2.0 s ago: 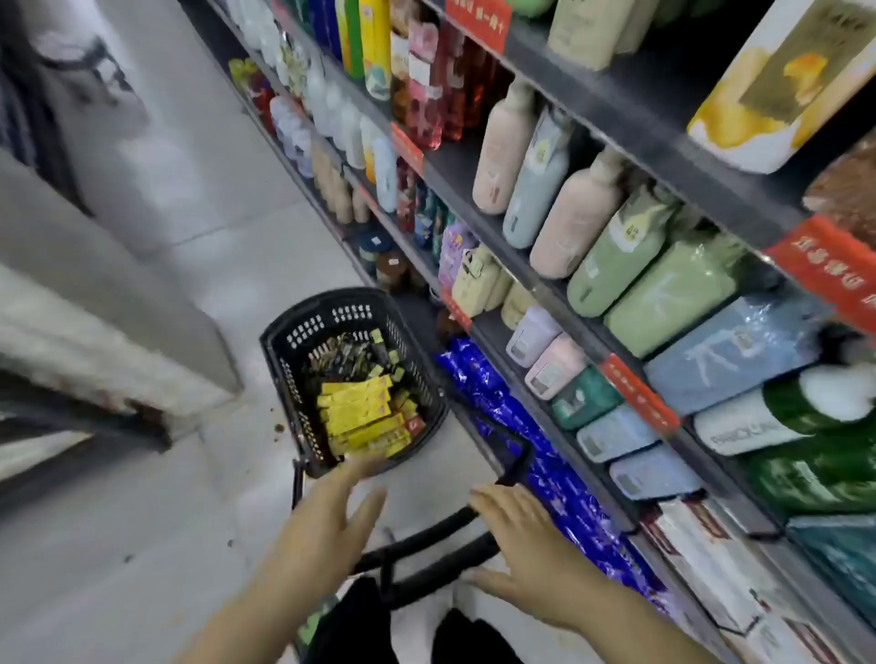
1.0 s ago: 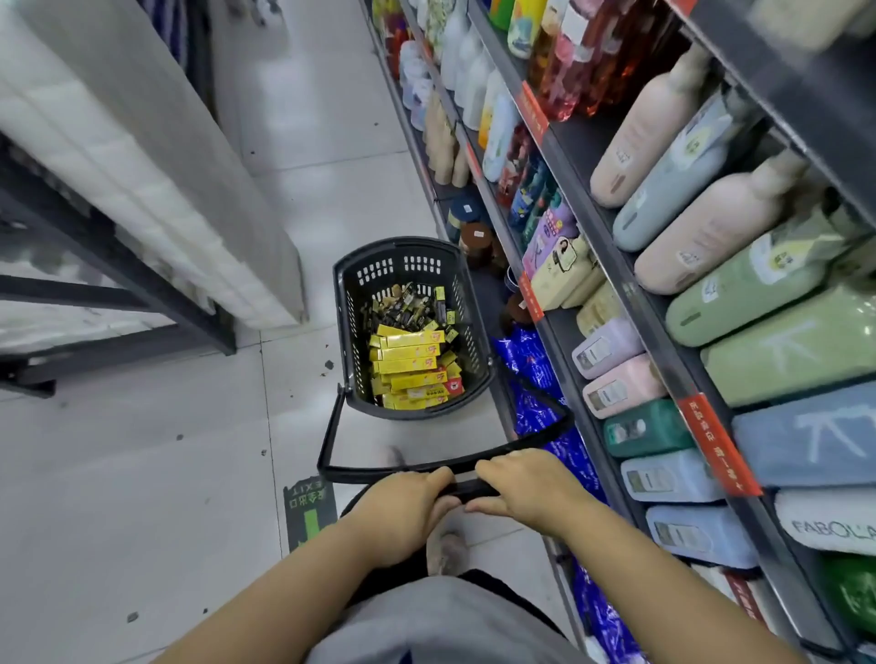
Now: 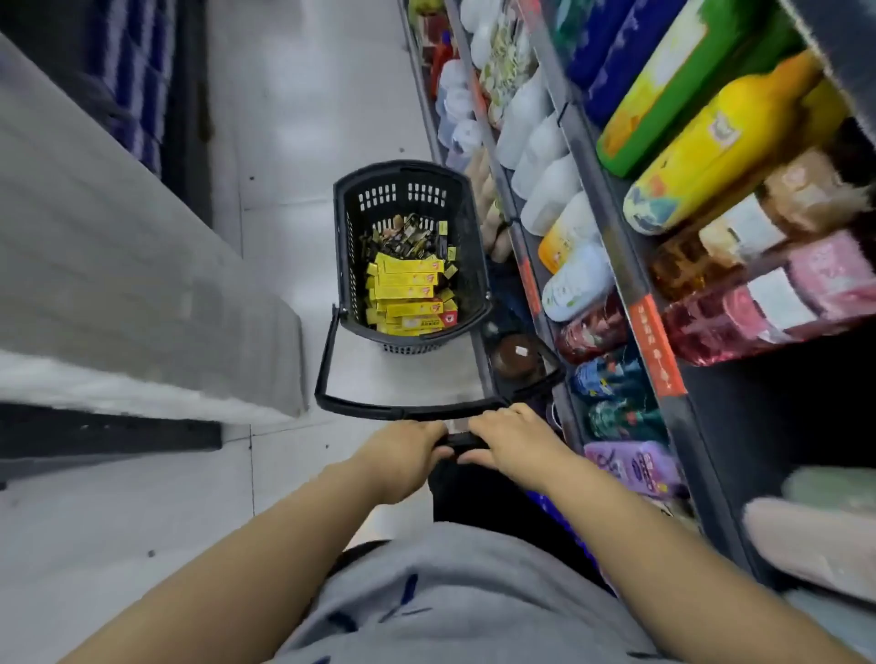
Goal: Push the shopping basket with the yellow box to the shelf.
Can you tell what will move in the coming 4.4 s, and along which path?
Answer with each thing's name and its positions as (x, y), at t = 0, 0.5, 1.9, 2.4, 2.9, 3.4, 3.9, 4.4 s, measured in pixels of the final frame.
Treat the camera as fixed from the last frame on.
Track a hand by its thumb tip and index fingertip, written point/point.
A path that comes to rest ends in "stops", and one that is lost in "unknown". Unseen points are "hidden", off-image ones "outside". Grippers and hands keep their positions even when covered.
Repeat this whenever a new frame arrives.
black shopping basket: (412, 257) (393, 105) outside outside outside outside outside outside
left hand: (451, 440)/(436, 443) (420, 213)/(407, 224) outside outside outside outside outside outside
right hand: (457, 454)/(477, 437) (427, 229)/(443, 226) outside outside outside outside outside outside

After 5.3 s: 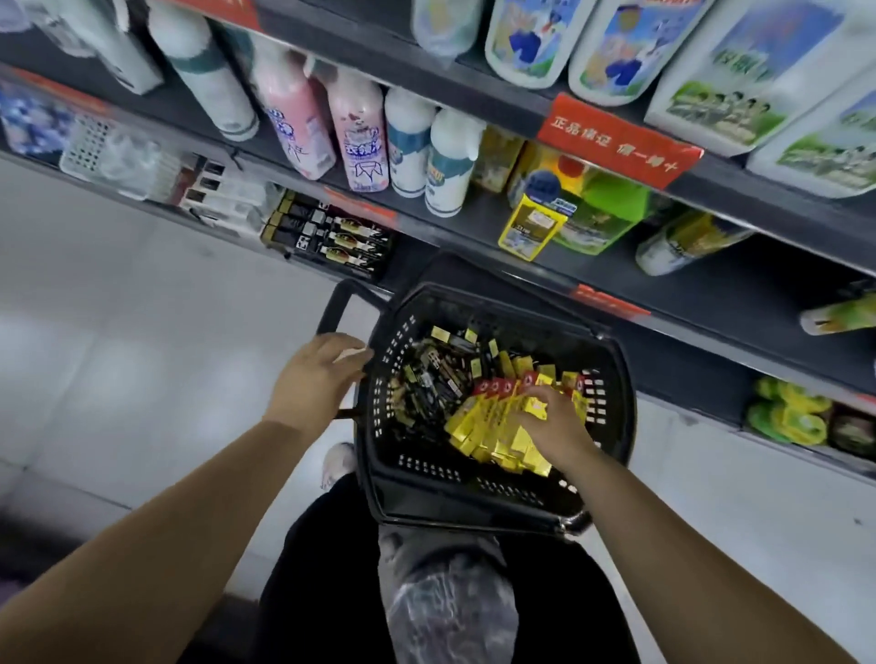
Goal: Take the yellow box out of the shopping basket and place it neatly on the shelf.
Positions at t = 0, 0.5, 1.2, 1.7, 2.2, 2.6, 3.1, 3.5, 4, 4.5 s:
long yellow box with red end: hidden hidden (494, 423) (466, 438) (460, 430) (453, 421) (466, 424) (470, 423) (486, 420) (359, 372)
long yellow box with red end: hidden hidden (539, 438) (522, 426) (482, 445) (473, 429) (484, 429) (489, 431) (507, 427) (379, 376)
long yellow box with red end: hidden hidden (546, 461) (546, 461) (546, 461) (543, 439) (499, 438) (506, 439) (528, 435) (447, 403)
left hand: (354, 368)/(364, 359) (487, 397)/(491, 386) (504, 410)/(493, 379) (475, 422)/(475, 410) (487, 419)/(478, 403) (475, 405)/(469, 401) (490, 410)/(490, 398) (497, 427)/(491, 399) (512, 422)/(502, 396) (373, 351)/(366, 352)
right hand: (512, 410)/(518, 390) (501, 416)/(548, 382) (483, 443)/(503, 410) (520, 442)/(539, 406) (488, 450)/(484, 423) (527, 438)/(569, 409) (489, 437)/(507, 403) (488, 444)/(511, 413) (517, 444)/(535, 421) (448, 407)/(450, 390)

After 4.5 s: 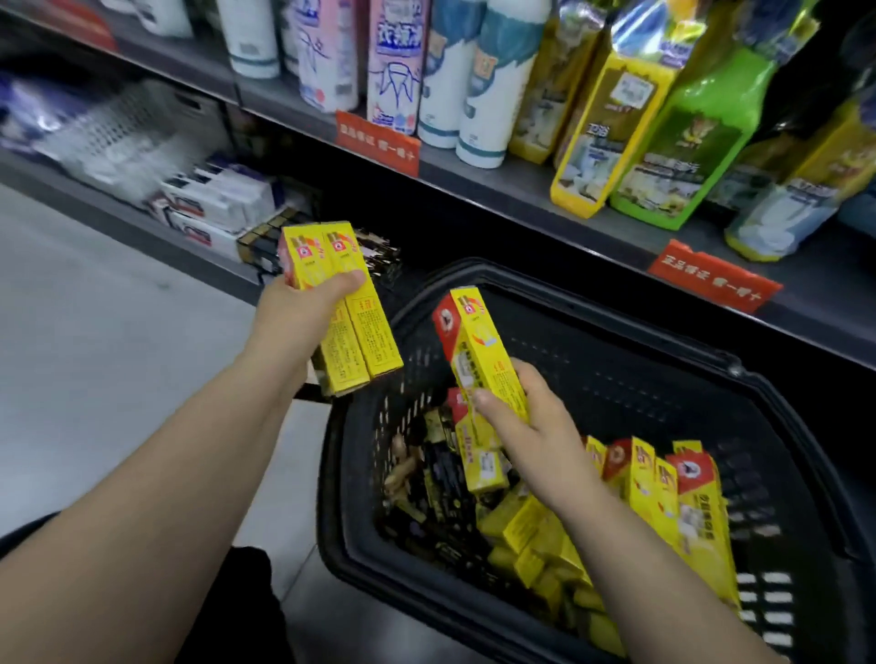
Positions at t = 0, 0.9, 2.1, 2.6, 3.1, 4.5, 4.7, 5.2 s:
long yellow box with red end: (326, 312) (380, 367) (329, 331) (328, 332) (337, 315) (439, 274) (423, 292) (416, 294)
long yellow box with red end: (363, 301) (413, 347) (348, 314) (347, 316) (394, 271) (410, 304) stops
long yellow box with red end: (482, 359) (414, 268) (400, 323) (400, 321) (391, 313) (394, 317) (393, 315) (399, 320)
left hand: (359, 272)/(347, 275) (401, 319)/(402, 325) (347, 303)/(334, 308) (344, 304)/(328, 311) (346, 284)/(340, 292) (370, 312)/(363, 309) (370, 314)/(367, 306) (381, 305)/(385, 299)
right hand: (478, 391)/(481, 362) (413, 272)/(427, 277) (413, 334)/(414, 306) (411, 318)/(413, 296) (398, 290)/(400, 278) (442, 283)/(450, 269) (434, 296)/(438, 278) (425, 304)/(426, 274)

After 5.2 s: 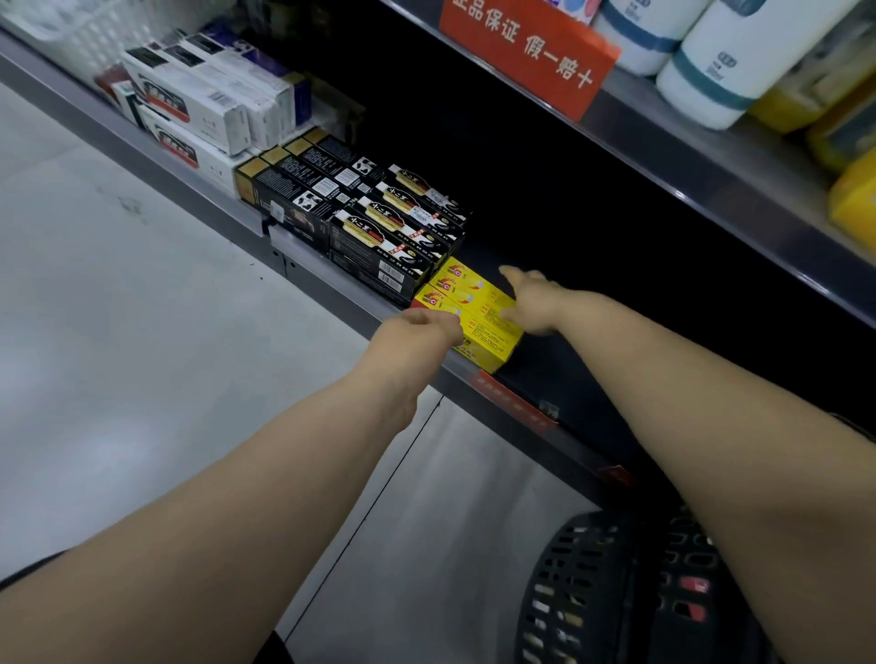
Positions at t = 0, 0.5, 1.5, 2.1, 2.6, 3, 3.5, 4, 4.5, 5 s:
black shopping basket: (650, 589) outside outside stops
long yellow box with red end: hidden outside outside outside outside outside outside outside outside (438, 326)
long yellow box with red end: hidden hidden outside outside outside outside outside outside outside (482, 320)
long yellow box with red end: hidden hidden outside outside outside outside outside outside outside (589, 285)
left hand: (458, 329)/(467, 320) (720, 491)/(733, 473) outside outside outside outside outside outside outside/(852, 441) (479, 293)/(466, 287)
right hand: (498, 310)/(502, 263) (789, 465)/(768, 455) outside outside outside outside outside outside outside (606, 287)/(605, 276)

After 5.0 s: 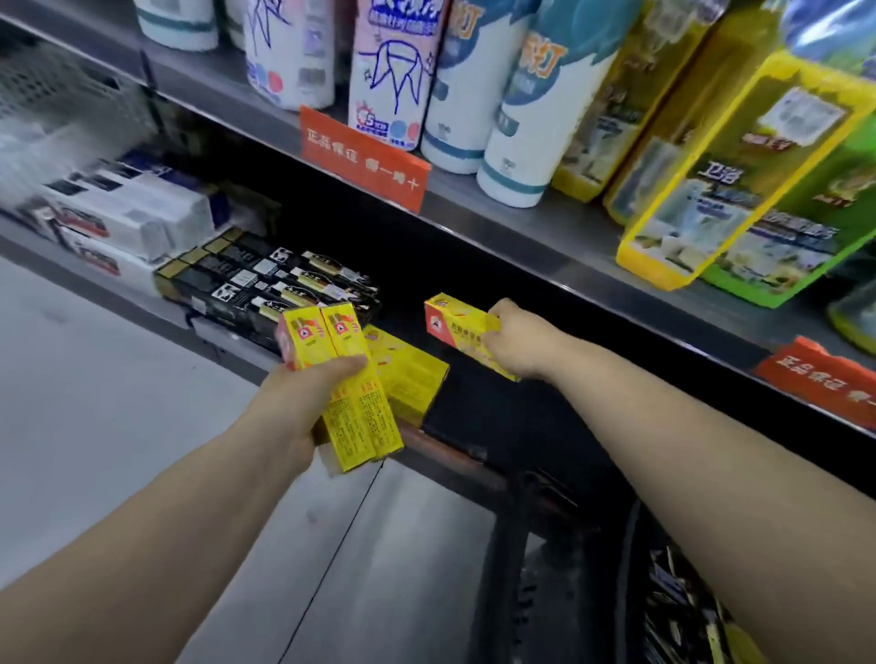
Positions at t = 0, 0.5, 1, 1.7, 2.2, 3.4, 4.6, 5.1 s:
long yellow box with red end: (328, 390) (312, 384) (347, 379) (357, 372) (374, 369) (425, 317) (418, 309) (418, 309)
long yellow box with red end: (364, 379) (339, 357) (373, 346) (411, 323) (418, 323) stops
long yellow box with red end: (469, 335) (409, 336) stops
left hand: (367, 356)/(358, 352) (338, 340)/(329, 337) (372, 326)/(369, 330) (350, 316)/(340, 338) (371, 320)/(363, 340) (425, 342)/(428, 337) outside outside
right hand: (487, 334)/(490, 324) (428, 350)/(420, 328) (367, 369)/(357, 346) (429, 333)/(425, 315) (357, 389)/(354, 337) (420, 336)/(429, 302) outside outside

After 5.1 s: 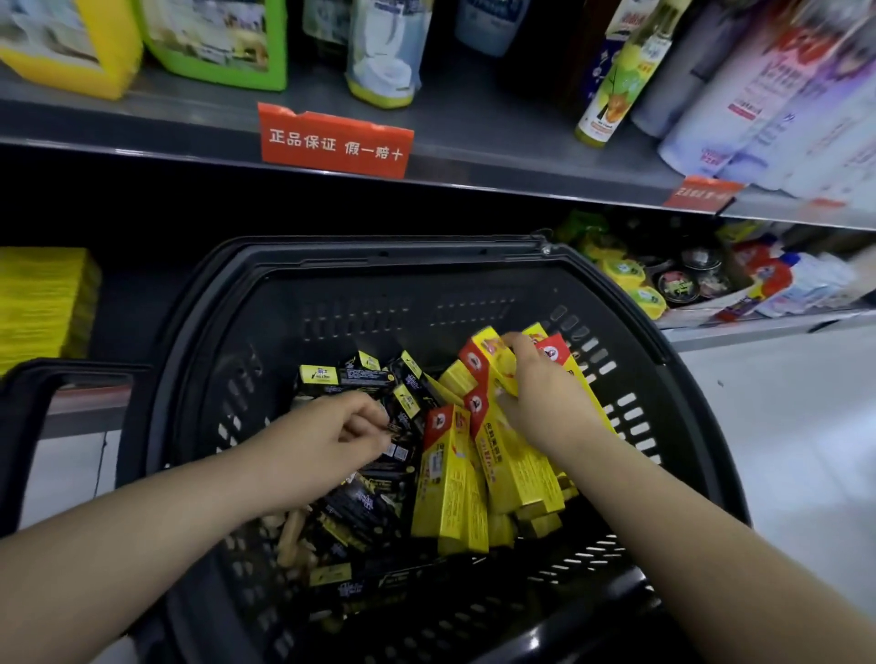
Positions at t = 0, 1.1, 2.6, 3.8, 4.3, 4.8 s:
long yellow box with red end: (504, 372) (375, 422) (224, 386) outside outside outside
long yellow box with red end: (509, 452) (412, 387) (260, 346) outside outside outside
long yellow box with red end: hidden (500, 409) (291, 329) outside outside outside
left hand: (397, 432)/(397, 418) (381, 355)/(398, 371) (265, 311)/(271, 308) outside outside outside
right hand: (499, 385)/(501, 330) (394, 418)/(415, 386) (286, 315)/(236, 295) outside (26, 225)/(20, 204) (64, 258)/(21, 222)

